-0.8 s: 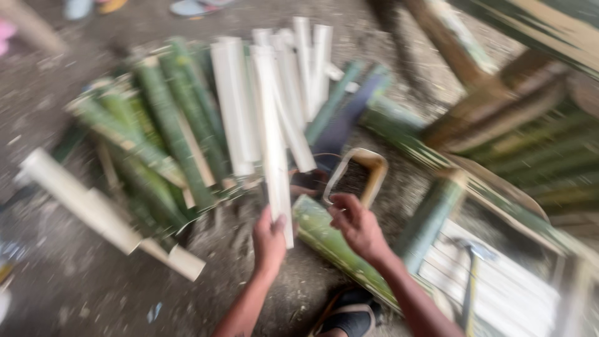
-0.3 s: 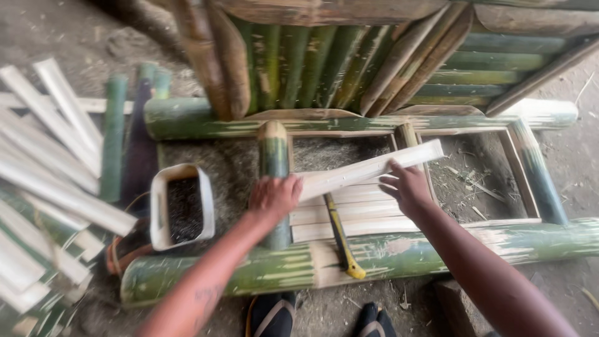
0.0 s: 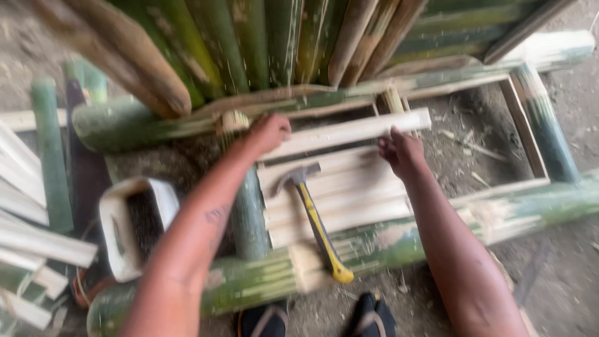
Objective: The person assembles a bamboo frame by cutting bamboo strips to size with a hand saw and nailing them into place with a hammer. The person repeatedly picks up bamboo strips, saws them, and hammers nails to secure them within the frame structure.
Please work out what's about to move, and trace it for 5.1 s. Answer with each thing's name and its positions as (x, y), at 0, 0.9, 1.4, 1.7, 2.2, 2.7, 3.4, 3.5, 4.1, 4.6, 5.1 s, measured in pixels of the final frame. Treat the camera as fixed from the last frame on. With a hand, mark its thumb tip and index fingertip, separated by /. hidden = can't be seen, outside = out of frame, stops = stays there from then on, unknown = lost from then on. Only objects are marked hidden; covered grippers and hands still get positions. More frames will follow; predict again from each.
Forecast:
long pale bamboo strip: (342, 135) (349, 143) (333, 147) (330, 148) (363, 164) (468, 296) (477, 308) (479, 309) (466, 321) (457, 315) (439, 311)
machete with dark handle: (527, 281) (527, 281) (527, 281) (527, 281) (527, 281) (506, 331) (507, 304) (506, 304) (542, 317) (528, 306) (522, 303)
left hand: (290, 136)/(288, 137) (303, 147)/(302, 135) (380, 142)/(362, 128) (371, 146)/(355, 135) (415, 161)/(392, 153) (448, 297)/(420, 301) (459, 304)/(432, 312) (461, 304)/(434, 313) (416, 328)/(416, 319) (413, 321)/(410, 316) (397, 311)/(398, 309)
right hand: (392, 121)/(383, 130) (394, 135)/(388, 148) (401, 153)/(389, 160) (409, 167)/(398, 174) (464, 277)/(489, 273) outside outside outside outside outside outside

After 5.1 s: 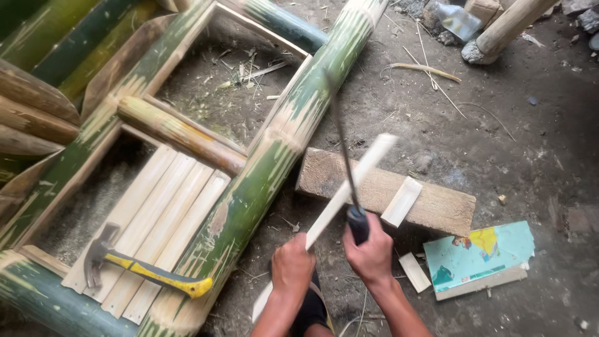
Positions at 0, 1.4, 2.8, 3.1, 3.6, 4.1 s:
long pale bamboo strip: (323, 221) (141, 250) (85, 206) stops
yellow-handled claw hammer: (148, 271) (148, 271) outside outside (173, 184) (216, 150)
left hand: (304, 249)/(305, 246) (183, 229)/(168, 202) outside outside (96, 201)/(99, 199) (137, 162)/(136, 155)
right hand: (349, 230)/(355, 221) (250, 219)/(253, 193) outside outside (184, 193)/(192, 196) (221, 158)/(228, 165)

